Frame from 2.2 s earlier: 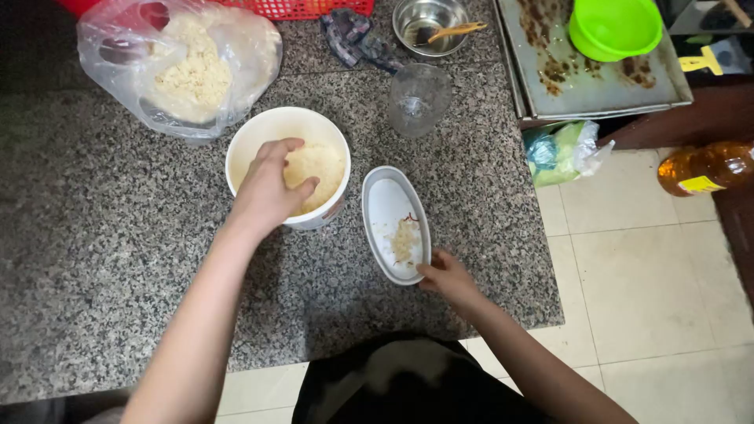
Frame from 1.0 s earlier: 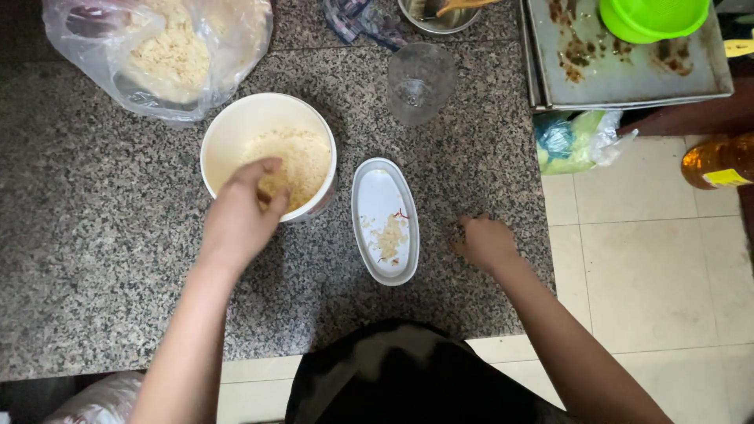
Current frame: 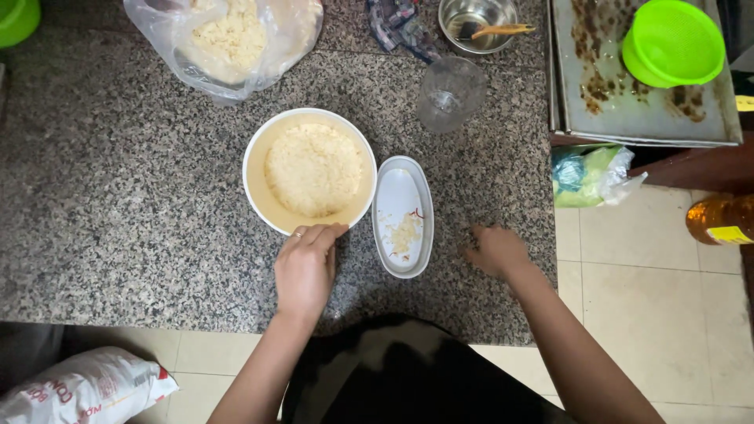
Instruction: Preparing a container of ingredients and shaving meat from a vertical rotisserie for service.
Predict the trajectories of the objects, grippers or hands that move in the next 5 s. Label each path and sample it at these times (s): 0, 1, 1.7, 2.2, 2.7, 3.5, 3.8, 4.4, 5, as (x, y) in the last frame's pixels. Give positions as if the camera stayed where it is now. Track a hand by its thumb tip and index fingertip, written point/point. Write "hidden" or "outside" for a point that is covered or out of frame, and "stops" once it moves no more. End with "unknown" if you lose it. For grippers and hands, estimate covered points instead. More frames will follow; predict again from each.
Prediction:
white plastic tub: (310, 172) (307, 158) stops
clump of sticky rice: hidden hidden hidden (321, 156) (366, 145) (407, 230) (406, 236) stops
left hand: (330, 237)/(345, 233) (321, 218)/(329, 206) (339, 185)/(334, 145) (319, 160)/(318, 137) (361, 165)/(373, 108) (417, 241)/(401, 213) (392, 239)/(396, 215) (407, 266)/(412, 213) (329, 198)/(310, 135)

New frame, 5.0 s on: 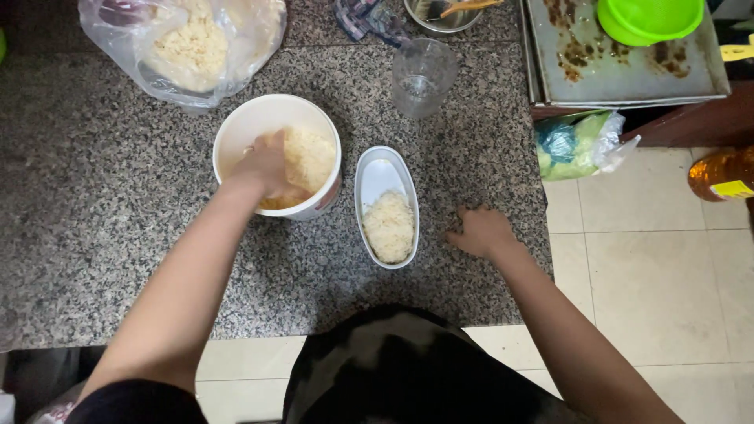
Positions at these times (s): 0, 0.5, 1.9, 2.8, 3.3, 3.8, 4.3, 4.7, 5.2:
clump of sticky rice: hidden hidden hidden hidden (313, 160) (300, 137) (411, 142) (388, 166) (388, 177)
left hand: (309, 197)/(284, 136) (291, 195)/(268, 141) (288, 186)/(294, 153) (318, 189)/(318, 148) (319, 195)/(309, 138) (303, 163)/(291, 118) (414, 176)/(407, 116) (396, 182)/(372, 151) (377, 192)/(374, 173)

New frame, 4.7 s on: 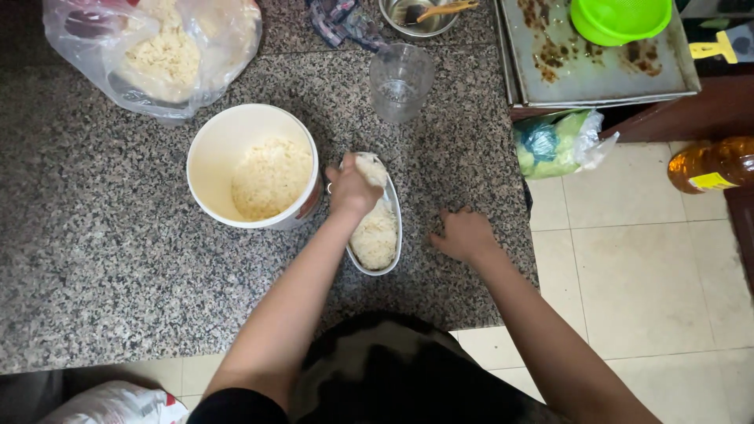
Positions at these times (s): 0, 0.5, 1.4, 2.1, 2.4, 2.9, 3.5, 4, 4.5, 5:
left hand: (378, 189)/(353, 158) (359, 200)/(356, 181) (310, 190)/(270, 146) (281, 185)/(278, 169) (302, 200)/(282, 147) (266, 177)/(273, 144) (287, 207)/(278, 166) (268, 159)/(248, 165) (285, 189)/(277, 162) (300, 209)/(285, 160)

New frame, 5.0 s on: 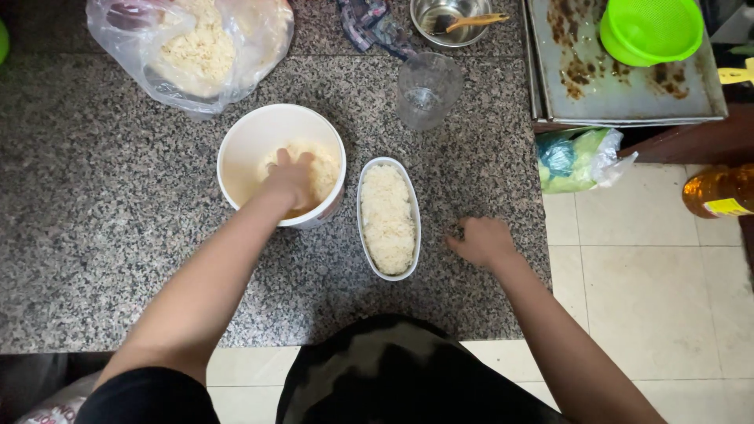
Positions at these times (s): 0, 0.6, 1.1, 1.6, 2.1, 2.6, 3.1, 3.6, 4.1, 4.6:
white plastic tub: (282, 165) (282, 165) (282, 165) (282, 165) (282, 165) (282, 165) (282, 165) (282, 165) (285, 169) (269, 98)
clump of sticky rice: (310, 174) (282, 139) (397, 200) (394, 210) (393, 214) (393, 214) (393, 214) (393, 214) hidden hidden
left hand: (322, 209)/(309, 161) (287, 152)/(290, 121) (404, 209)/(403, 179) (387, 226)/(393, 191) (374, 212)/(382, 192) (381, 239)/(384, 223) (379, 223)/(373, 205) (399, 273)/(386, 234) (291, 245)/(298, 231) (324, 201)/(331, 180)
right hand: (451, 237)/(466, 225) (449, 239)/(466, 226) (448, 241)/(465, 228) (449, 240)/(464, 228) (450, 237)/(465, 224) (449, 235)/(466, 224) (446, 238)/(465, 225) (454, 237)/(460, 223) (425, 251)/(429, 252) (426, 264)/(426, 268)

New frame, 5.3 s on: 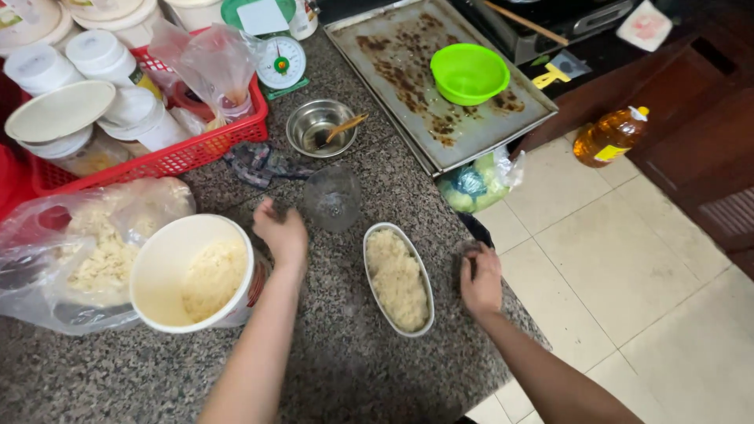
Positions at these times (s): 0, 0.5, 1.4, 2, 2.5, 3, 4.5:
white oval dish: (398, 279) (398, 279) (398, 279) (405, 280) (546, 373) outside outside
dark patterned cloth: (262, 164) (271, 157) (276, 189) (276, 189) hidden hidden hidden
left hand: (292, 210)/(270, 201) (296, 152)/(273, 142) (326, 189)/(317, 178) (402, 319)/(396, 322) unknown
right hand: (466, 261)/(467, 260) (449, 245)/(463, 235) (455, 248)/(467, 238) (496, 263)/(495, 263) unknown

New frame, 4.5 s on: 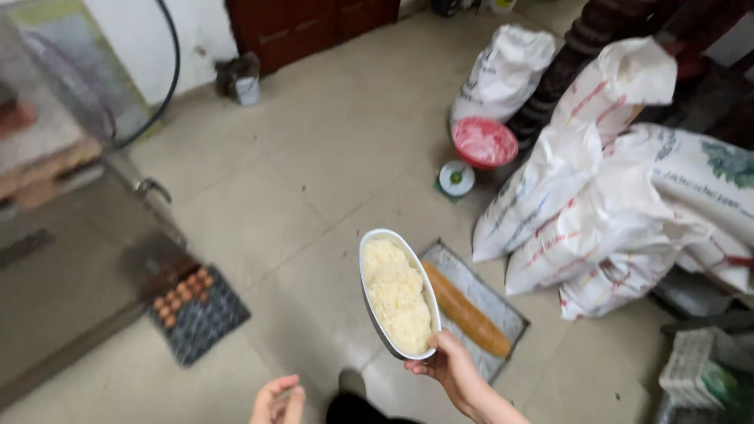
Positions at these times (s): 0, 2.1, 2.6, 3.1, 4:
white oval dish: (399, 294) outside outside outside outside
left hand: (299, 393)/(292, 384) outside outside outside outside
right hand: (433, 342)/(415, 339) outside outside outside outside

